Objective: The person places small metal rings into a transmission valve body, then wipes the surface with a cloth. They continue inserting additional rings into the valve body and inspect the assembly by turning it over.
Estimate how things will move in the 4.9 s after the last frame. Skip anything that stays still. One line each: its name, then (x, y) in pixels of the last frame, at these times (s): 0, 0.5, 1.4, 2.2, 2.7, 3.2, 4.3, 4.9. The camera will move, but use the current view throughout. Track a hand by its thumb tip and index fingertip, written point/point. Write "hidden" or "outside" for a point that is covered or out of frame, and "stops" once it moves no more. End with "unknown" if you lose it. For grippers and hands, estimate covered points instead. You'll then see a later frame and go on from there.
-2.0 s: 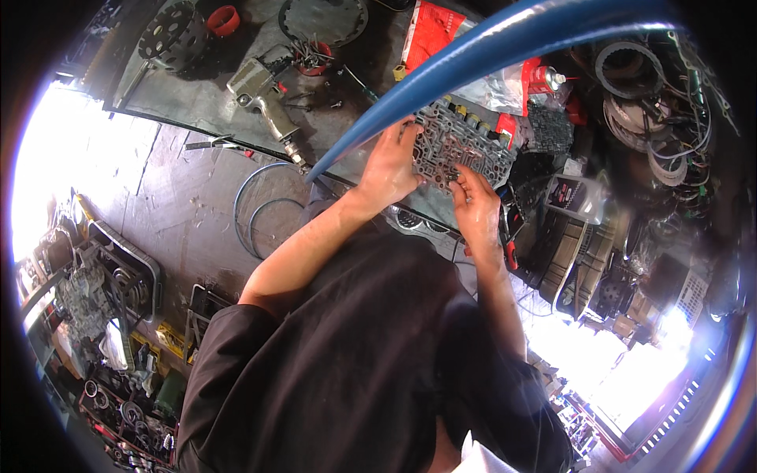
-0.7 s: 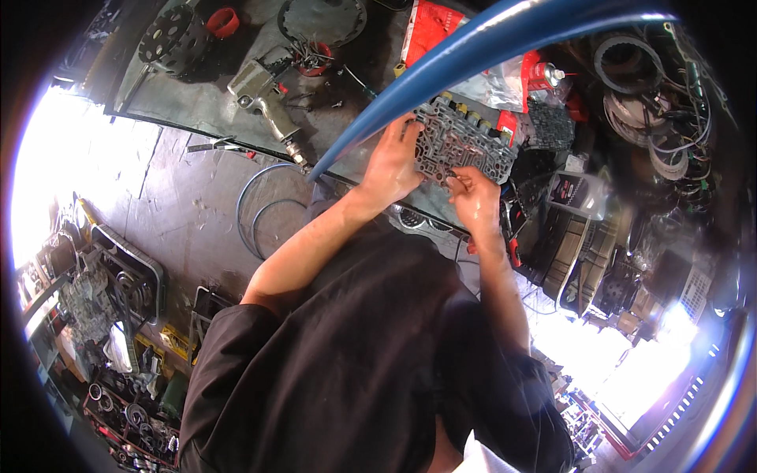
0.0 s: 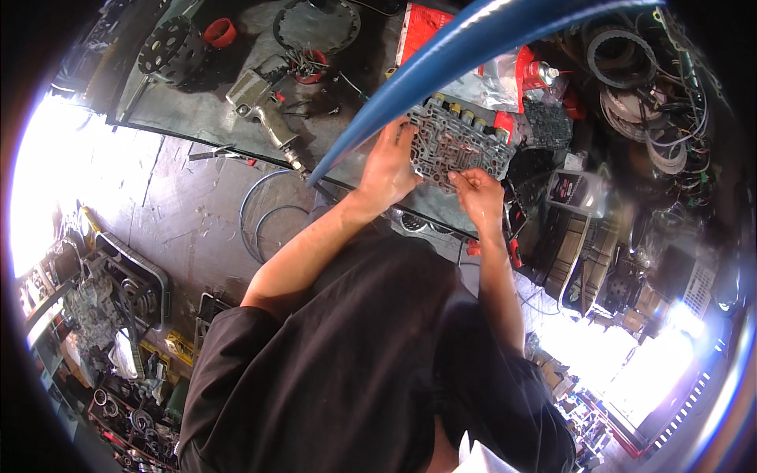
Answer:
gray metal transmission valve body: (459, 144) (458, 143) (454, 145) (452, 146) (446, 146) (445, 149) (468, 127) (476, 121)
left hand: (419, 177)/(418, 129) (417, 174)/(416, 126) (413, 177)/(413, 131) (401, 137)/(376, 111) (409, 152)/(407, 153) (409, 159)/(403, 147) (408, 149)/(394, 102) (416, 146)/(399, 103)
right hand: (453, 177)/(457, 177) (447, 177)/(450, 171) (438, 165)/(449, 176) (439, 169)/(450, 181) (463, 186)/(447, 188) (458, 194)/(458, 200) (461, 187)/(472, 185) (459, 175)/(470, 177)

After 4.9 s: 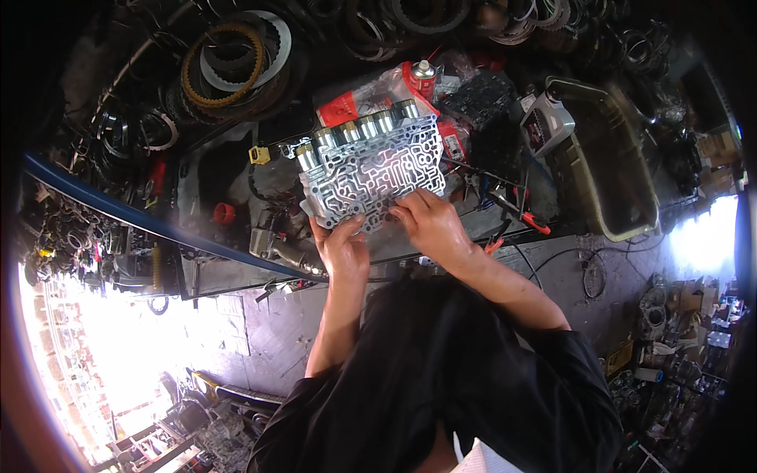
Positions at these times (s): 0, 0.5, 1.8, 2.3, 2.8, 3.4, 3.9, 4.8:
gray metal transmission valve body: (371, 169) (384, 191) (383, 183) (382, 185) (380, 191) (379, 194) stops
left hand: (353, 216)/(326, 198) (357, 226)/(356, 212) (355, 226)/(337, 205) (358, 228)/(338, 208) (359, 233)/(340, 215) (355, 236)/(339, 218) (364, 242)/(336, 212) (373, 250)/(339, 215)
right hand: (396, 211)/(403, 207) (392, 219)/(407, 216) (410, 224)/(401, 216) (408, 227)/(403, 216) (412, 230)/(404, 221) (408, 232)/(406, 218) (409, 228)/(420, 187) (415, 228)/(425, 188)

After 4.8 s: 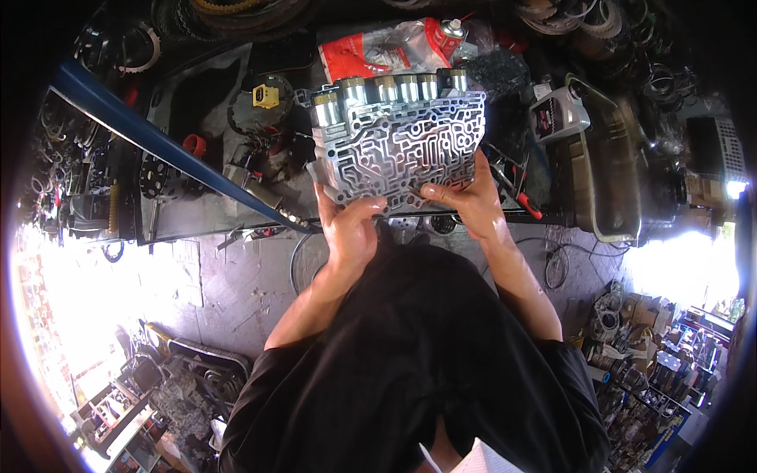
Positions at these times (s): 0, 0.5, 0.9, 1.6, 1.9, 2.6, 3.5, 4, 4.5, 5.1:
gray metal transmission valve body: (399, 144) (387, 147) (389, 155) (402, 162) (406, 169) (408, 173) (400, 174) (400, 161) stops
small metal ring: hidden hidden hidden (408, 191) (423, 188) (423, 185) (478, 169) (429, 197) (428, 196) (419, 198)
left hand: (375, 203)/(340, 157) (356, 192)/(332, 167) (349, 194)/(326, 166) (354, 201)/(358, 178) (360, 201)/(373, 180) (365, 196)/(381, 190) (355, 213)/(359, 199) (344, 201)/(355, 207) (350, 210)/(343, 181) (357, 211)/(356, 190)
right hand: (425, 186)/(442, 145) (415, 201)/(416, 173) (419, 197)/(415, 182) (420, 193)/(417, 182) (431, 193)/(428, 180) (429, 189)/(428, 177) (498, 162)/(490, 157) (436, 205)/(434, 192) (438, 202)/(439, 191) (435, 202)/(432, 192)

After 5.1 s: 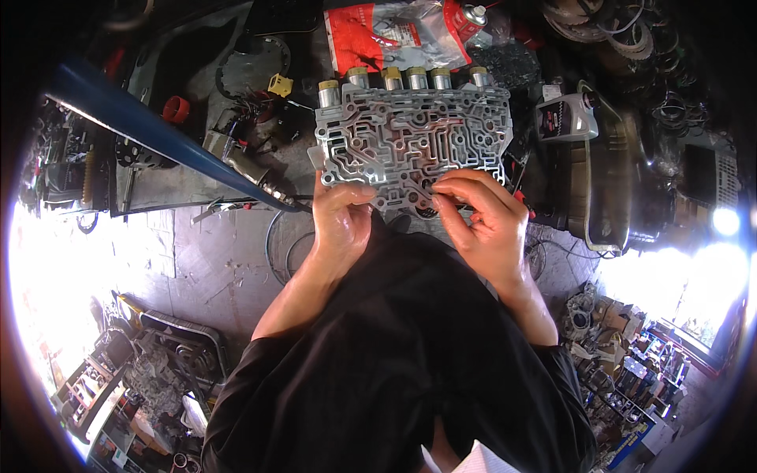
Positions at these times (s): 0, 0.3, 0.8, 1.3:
left hand: (353, 194)/(354, 170) (356, 195)/(352, 172) (356, 179)/(349, 160) (358, 192)/(348, 157)

